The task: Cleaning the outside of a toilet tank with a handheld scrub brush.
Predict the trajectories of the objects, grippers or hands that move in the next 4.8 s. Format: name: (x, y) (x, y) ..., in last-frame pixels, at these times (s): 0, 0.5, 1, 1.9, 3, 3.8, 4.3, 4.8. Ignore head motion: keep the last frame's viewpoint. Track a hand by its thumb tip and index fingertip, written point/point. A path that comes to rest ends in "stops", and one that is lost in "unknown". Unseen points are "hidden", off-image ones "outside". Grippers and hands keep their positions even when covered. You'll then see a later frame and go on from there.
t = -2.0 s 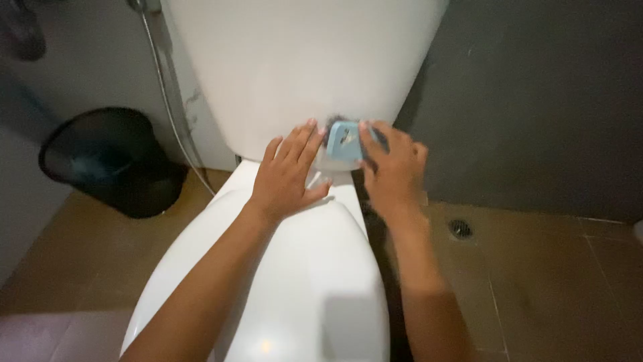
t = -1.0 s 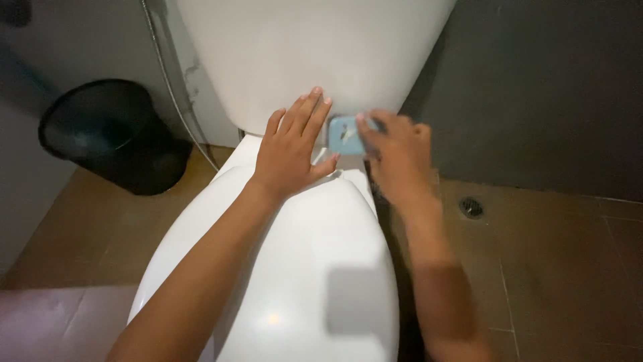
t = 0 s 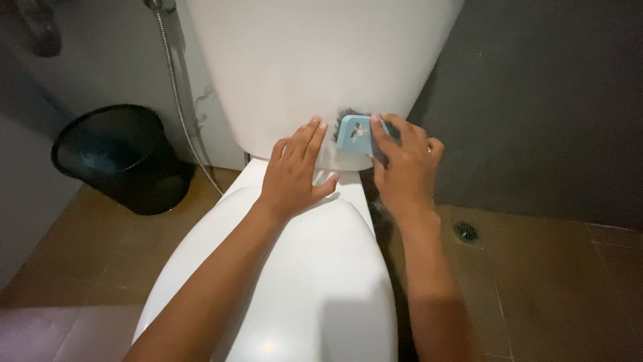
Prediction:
light blue scrub brush: (361, 135) (340, 153) (344, 145) (353, 140) (349, 150) (351, 136) (345, 146) (341, 156)
left hand: (332, 178)/(321, 124) (329, 178)/(316, 129) (332, 178)/(316, 126) (323, 173)/(316, 128) (315, 170)/(319, 129) (315, 170)/(318, 127) (317, 168)/(320, 125) (316, 165)/(317, 125)
right hand: (374, 159)/(372, 120) (360, 174)/(347, 142) (363, 161)/(351, 127) (369, 165)/(361, 125) (368, 168)/(356, 135) (364, 161)/(359, 122) (366, 168)/(354, 130) (359, 179)/(346, 143)

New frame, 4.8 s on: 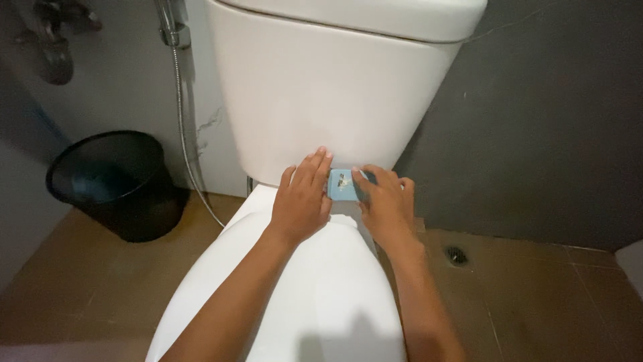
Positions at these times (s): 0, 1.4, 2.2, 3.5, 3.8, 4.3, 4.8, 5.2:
light blue scrub brush: (347, 185) (348, 185) (351, 200) (360, 187) (364, 186) (353, 197) (348, 191) (349, 200)
right hand: (362, 208)/(353, 173) (364, 206)/(353, 173) (371, 216)/(357, 186) (372, 210)/(367, 175) (376, 208)/(371, 174) (368, 211)/(357, 183) (368, 209)/(356, 179) (366, 222)/(354, 188)

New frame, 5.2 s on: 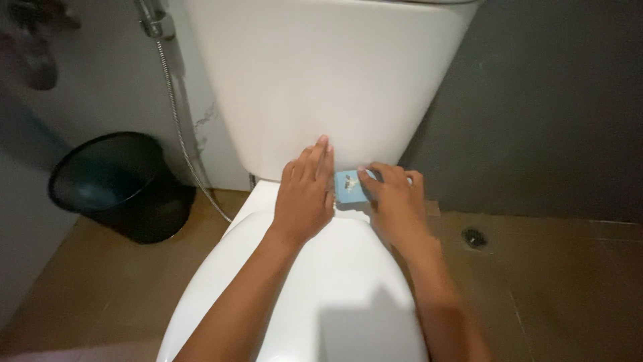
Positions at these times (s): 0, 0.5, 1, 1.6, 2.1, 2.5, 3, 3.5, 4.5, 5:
light blue scrub brush: (354, 186) (353, 186) (353, 175) (361, 157) (355, 166) (365, 164) (355, 179) (352, 181) (367, 162) (354, 179)
right hand: (373, 208)/(359, 172) (375, 203)/(357, 173) (371, 195)/(358, 163) (377, 182)/(372, 142) (372, 191)/(362, 154) (379, 187)/(374, 150) (375, 196)/(359, 163) (370, 201)/(357, 166) (383, 186)/(378, 149) (375, 199)/(357, 164)

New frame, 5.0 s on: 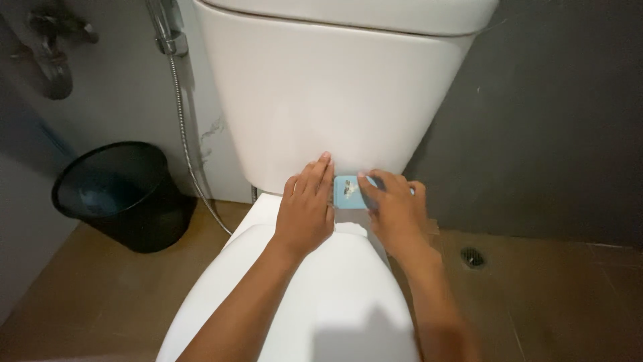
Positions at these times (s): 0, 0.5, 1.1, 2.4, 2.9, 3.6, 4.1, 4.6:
light blue scrub brush: (354, 192) (360, 181) (355, 200) (418, 117) (486, 84) (476, 135) (441, 99) (434, 114)
left hand: (325, 201)/(330, 162) (324, 206)/(331, 162) (325, 201)/(335, 160) (358, 117)/(373, 43) (416, 86)/(420, 20) (432, 65)/outside (386, 107)/(416, 24) (378, 154)/(388, 78)
right hand: (374, 213)/(357, 178) (374, 205)/(371, 165) (368, 220)/(358, 186) (437, 144)/(434, 92) (494, 119)/(518, 58) (482, 167)/(503, 116) (461, 128)/(467, 73) (461, 138)/(455, 91)

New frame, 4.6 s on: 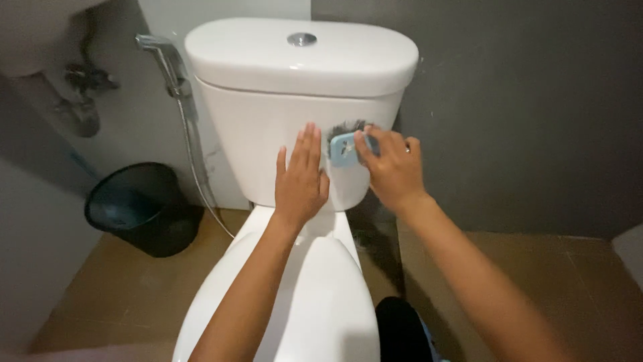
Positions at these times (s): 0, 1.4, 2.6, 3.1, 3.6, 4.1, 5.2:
light blue scrub brush: (350, 148) (341, 193) (326, 186) (332, 189) (338, 189) (345, 154) (339, 199)
left hand: (318, 175)/(315, 129) (316, 204)/(312, 168) (308, 204)/(302, 169) (311, 204)/(302, 170) (296, 208)/(308, 170) stops
right hand: (371, 161)/(357, 135) (363, 207)/(346, 178) (352, 199)/(333, 171) (359, 205)/(339, 174) (357, 213)/(348, 177) (362, 175)/(355, 139) (350, 219)/(348, 186)

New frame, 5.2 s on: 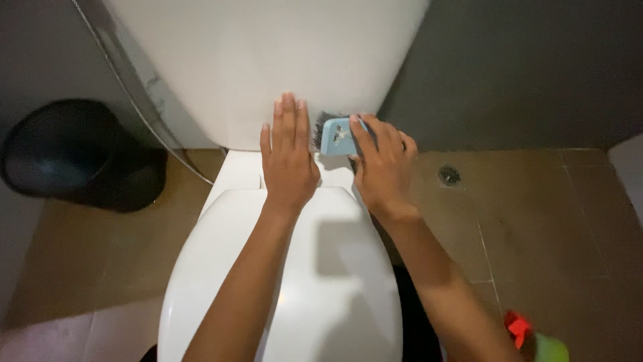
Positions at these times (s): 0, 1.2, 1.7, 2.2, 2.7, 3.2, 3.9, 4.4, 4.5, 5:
light blue scrub brush: (342, 136) (358, 141) (359, 113) (395, 103) (413, 119) (413, 101) (405, 80) (394, 76) (387, 76) (408, 96)
left hand: (295, 149)/(301, 101) (328, 135)/(322, 94) (332, 129)/(325, 77) (345, 101)/(346, 52) (364, 123)/(363, 79) (369, 124)/(369, 73) (363, 120)/(364, 54) (357, 115)/(351, 47) (361, 108)/(348, 43) (367, 122)/(328, 77)
right hand: (356, 158)/(352, 120) (370, 158)/(368, 124) (375, 131)/(374, 89) (406, 135)/(409, 78) (426, 154)/(431, 98) (427, 138)/(433, 81) (423, 115)/(427, 58) (419, 108)/(415, 55) (416, 104)/(408, 50) (445, 124)/(411, 80)

